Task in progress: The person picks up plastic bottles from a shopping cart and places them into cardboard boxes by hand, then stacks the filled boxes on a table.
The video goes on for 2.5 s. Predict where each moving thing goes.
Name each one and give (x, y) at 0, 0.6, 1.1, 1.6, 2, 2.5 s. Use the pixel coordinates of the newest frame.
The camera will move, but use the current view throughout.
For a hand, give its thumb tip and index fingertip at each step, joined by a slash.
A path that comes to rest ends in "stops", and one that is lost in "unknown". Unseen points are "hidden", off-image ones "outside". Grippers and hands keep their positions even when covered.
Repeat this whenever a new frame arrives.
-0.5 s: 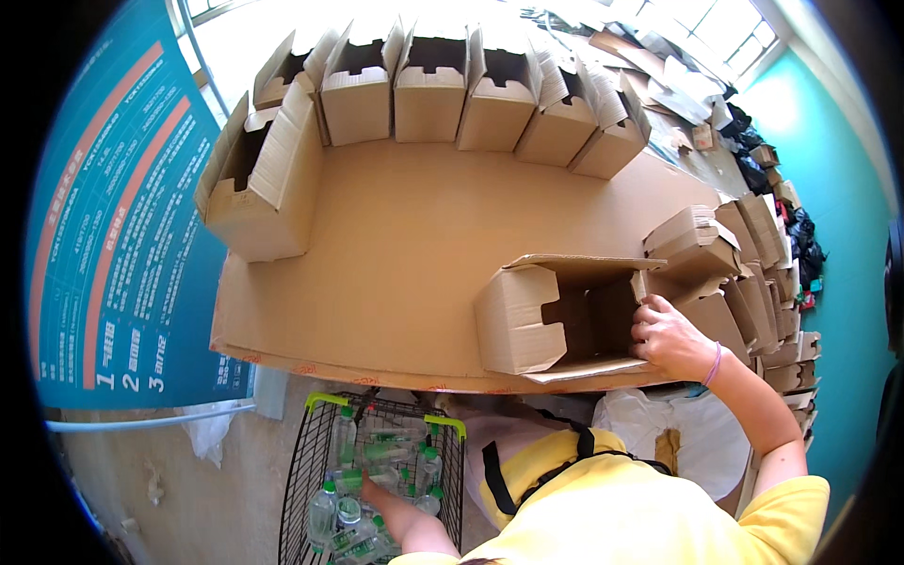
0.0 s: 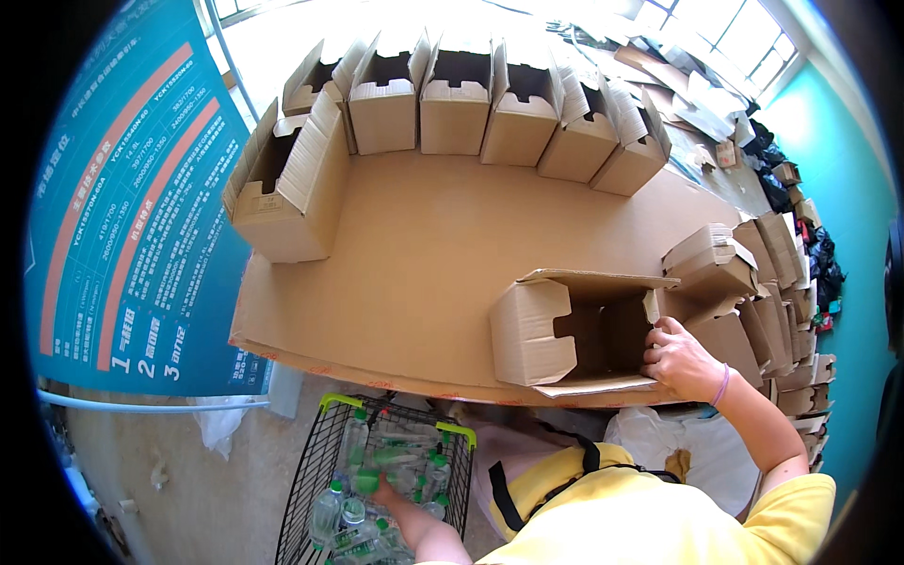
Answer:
open brown cardboard box: (582, 333) (598, 347) (614, 341) (611, 349) (612, 349) (603, 341)
clear plastic bottle with green cap and label: (362, 482) (339, 472) (626, 360) (593, 346) (573, 337) (573, 337)
left hand: (381, 468)/(372, 476) (322, 489)/(309, 451) (606, 387)/(620, 330) (534, 357)/(546, 333) (581, 338)/(580, 324) (399, 486)/(390, 481)
right hand: (656, 382)/(653, 375) (651, 401)/(662, 398) (653, 401)/(659, 401) (637, 407)/(641, 407) (646, 405)/(653, 402) (655, 396)/(660, 391)

